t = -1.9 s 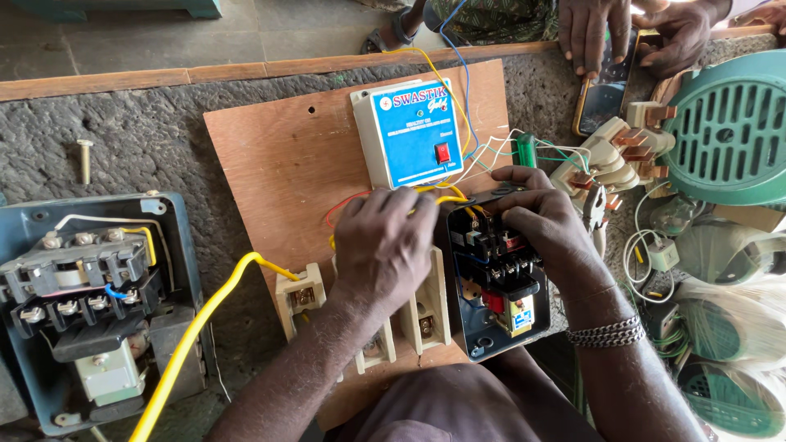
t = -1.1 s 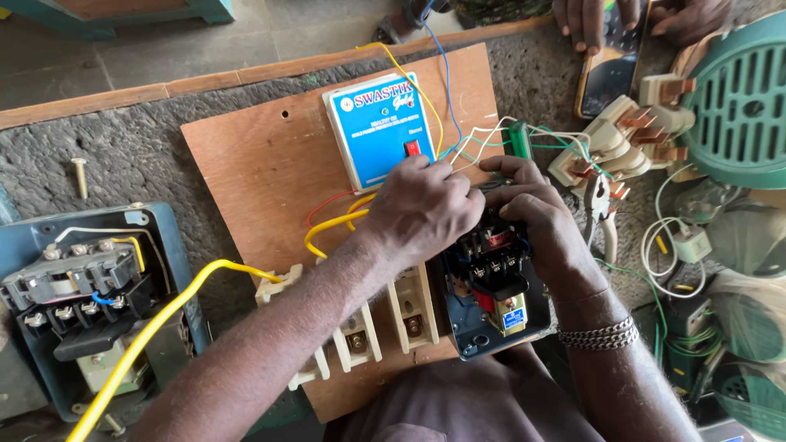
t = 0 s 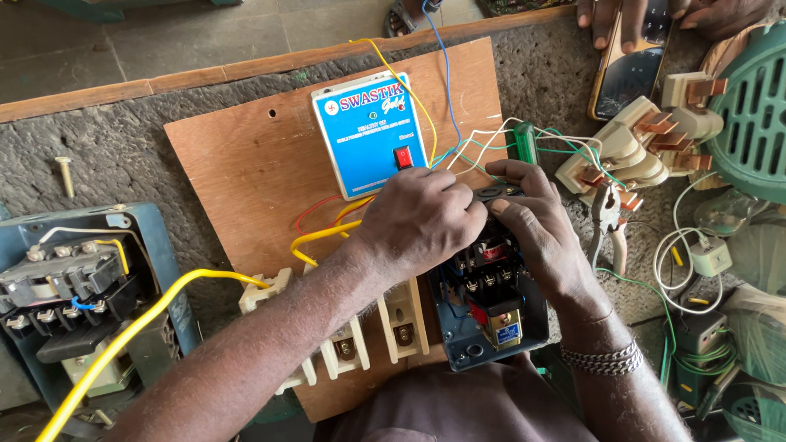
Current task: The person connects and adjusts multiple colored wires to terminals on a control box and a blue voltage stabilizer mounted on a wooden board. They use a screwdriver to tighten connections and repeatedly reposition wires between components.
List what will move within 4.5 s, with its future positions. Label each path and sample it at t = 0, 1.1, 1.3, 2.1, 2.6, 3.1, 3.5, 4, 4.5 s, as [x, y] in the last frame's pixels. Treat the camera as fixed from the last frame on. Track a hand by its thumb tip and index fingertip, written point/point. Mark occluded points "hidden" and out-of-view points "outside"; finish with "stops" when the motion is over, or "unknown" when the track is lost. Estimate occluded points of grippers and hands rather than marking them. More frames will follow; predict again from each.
short thick yellow wire: [329, 230] [330, 238] [334, 230] [341, 229] [337, 232] [336, 236] [337, 234] [336, 234] [304, 245]
short thick yellow wire: [352, 205] [354, 211] [354, 211] [354, 211] [354, 211] [356, 209] [357, 208] [356, 209] [430, 191]
left hand: [460, 214]/[450, 225] [415, 223]/[410, 200] [432, 218]/[430, 195] [428, 215]/[424, 192] [436, 213]/[423, 222] [467, 227]/[458, 231] [471, 219]/[461, 228] [475, 217]/[465, 226] [415, 214]/[420, 219]
right hand: [502, 211]/[484, 215] [476, 223]/[480, 203] [478, 222]/[482, 205] [493, 239]/[485, 210] [494, 235]/[482, 212] [512, 233]/[489, 203] [507, 238]/[483, 206] [501, 240]/[476, 206] [508, 236]/[477, 208]

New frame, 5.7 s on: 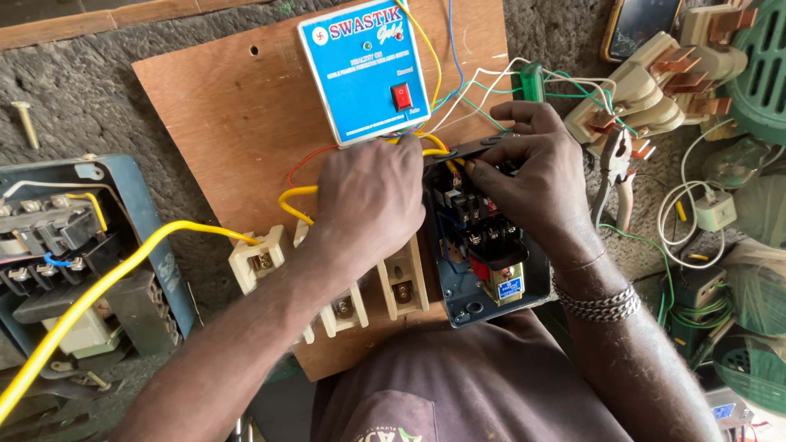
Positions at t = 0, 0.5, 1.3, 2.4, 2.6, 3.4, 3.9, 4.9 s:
short thick yellow wire: [307, 190] [325, 181] [327, 175] [325, 162] [326, 166] [344, 155] [339, 154] [341, 164]
short thick yellow wire: [427, 136] [337, 165] [342, 158] [447, 146] [449, 148] [352, 148] [349, 148] [349, 154]
left hand: [395, 181]/[395, 170] [418, 154]/[413, 161] [421, 150]/[415, 155] [422, 144]/[411, 148] [422, 150]/[412, 153] [453, 137]/[446, 149] [435, 151]/[424, 155] [438, 155]/[431, 164]
right hand: [474, 171]/[483, 161] [496, 169]/[484, 163] [497, 177]/[483, 165] [475, 157]/[481, 148] [480, 153]/[486, 145] [488, 143]/[492, 137] [485, 147]/[491, 141] [487, 160]/[498, 153]

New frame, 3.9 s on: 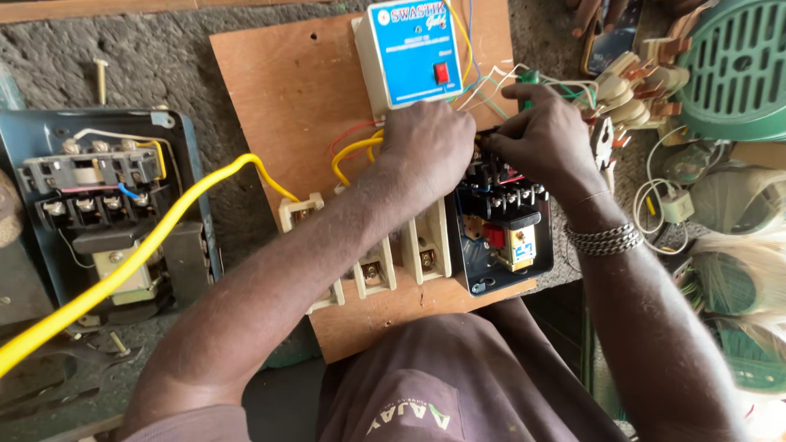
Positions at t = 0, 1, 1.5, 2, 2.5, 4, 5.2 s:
short thick yellow wire: [366, 142] [367, 143] [368, 142] [362, 145] [360, 144] [367, 149] [446, 126]
short thick yellow wire: [378, 134] [378, 144] [372, 145] [465, 146] [449, 133] [373, 146] [359, 144]
left hand: [451, 142]/[440, 146] [453, 146]/[446, 155] [453, 146]/[445, 157] [434, 148]/[427, 158] [424, 138]/[418, 149] [442, 148]/[434, 156] [469, 148]/[457, 156]
right hand: [492, 141]/[496, 137] [495, 151]/[502, 147] [492, 142]/[492, 139] [490, 147]/[498, 145] [478, 151]/[484, 145] [530, 150]/[504, 136] [557, 151]/[519, 140]

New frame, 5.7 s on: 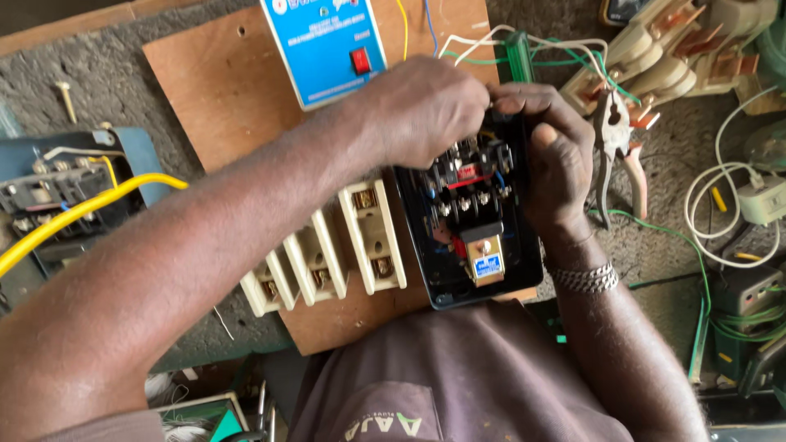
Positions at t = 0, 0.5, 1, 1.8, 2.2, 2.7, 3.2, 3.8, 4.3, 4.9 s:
thin yellow wire: [404, 27] [404, 27] [385, 102] [497, 16] [463, 115] [362, 125] [348, 34] [405, 75] [433, 101] [412, 97]
left hand: [448, 122]/[441, 132] [344, 151]/[348, 138] [366, 153]/[352, 143] [319, 145]/[314, 134] [329, 141]/[319, 105] [370, 135]/[360, 101] [296, 89]/[294, 75] [405, 80]/[395, 63] [404, 155]/[396, 134] [431, 140]/[426, 138]
right hand: [555, 140]/[507, 116] [502, 64]/[501, 60] [430, 57]/[425, 44] outside [468, 68]/[471, 60] [387, 133]/[385, 126] [439, 13]/[435, 1] [431, 51]/[428, 45] [457, 82]/[450, 80] [435, 117]/[427, 99]

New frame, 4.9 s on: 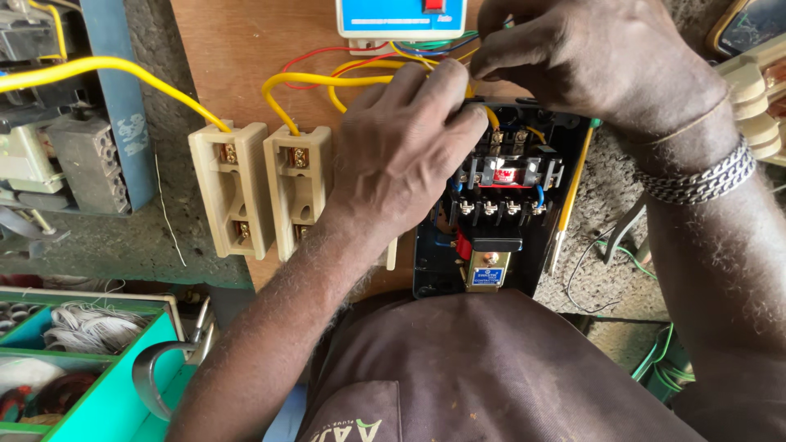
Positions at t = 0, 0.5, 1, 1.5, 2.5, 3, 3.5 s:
green-handled screwdriver with yellow shaft: [580, 166] [580, 166] [580, 166] [580, 166] [580, 166] [643, 118] [766, 276]
thin yellow wire: [469, 59] [483, 48] outside [537, 3] outside [532, 2] [545, 8]
left hand: [472, 118]/[466, 114] [471, 109]/[465, 121] [490, 119]/[507, 107] [499, 135]/[485, 137] [499, 97]/[491, 111] [499, 117]/[470, 131] [505, 112]/[489, 121]
right hand: [484, 92]/[484, 67] [536, 70]/[529, 39] [516, 178]/[519, 126] [501, 185]/[517, 129] [604, 124]/[622, 95] [637, 117]/[714, 73] outside

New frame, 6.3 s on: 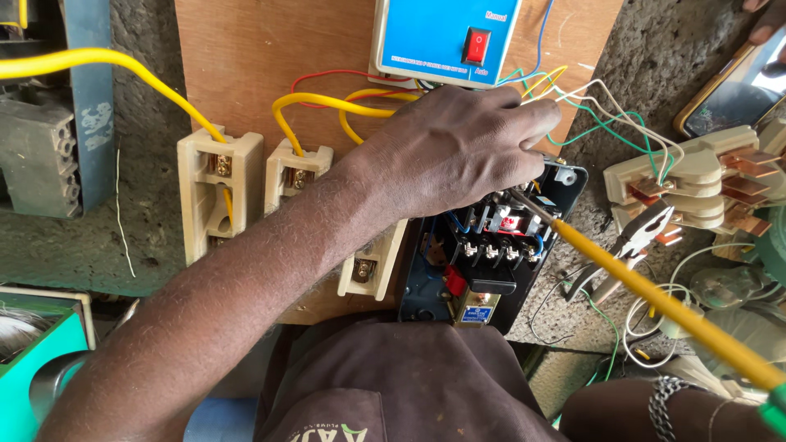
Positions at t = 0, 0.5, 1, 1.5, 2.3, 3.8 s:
green-handled screwdriver with yellow shaft: hidden hidden [711, 274] [590, 196] stops
thin yellow wire: [553, 74] [554, 74] [546, 59] [546, 58] [578, 192] [581, 83]
left hand: [519, 161]/[503, 168] [521, 160]/[503, 168] [503, 158]/[491, 171] [524, 159]/[519, 155] [534, 152]/[577, 118] [505, 141]/[506, 132]

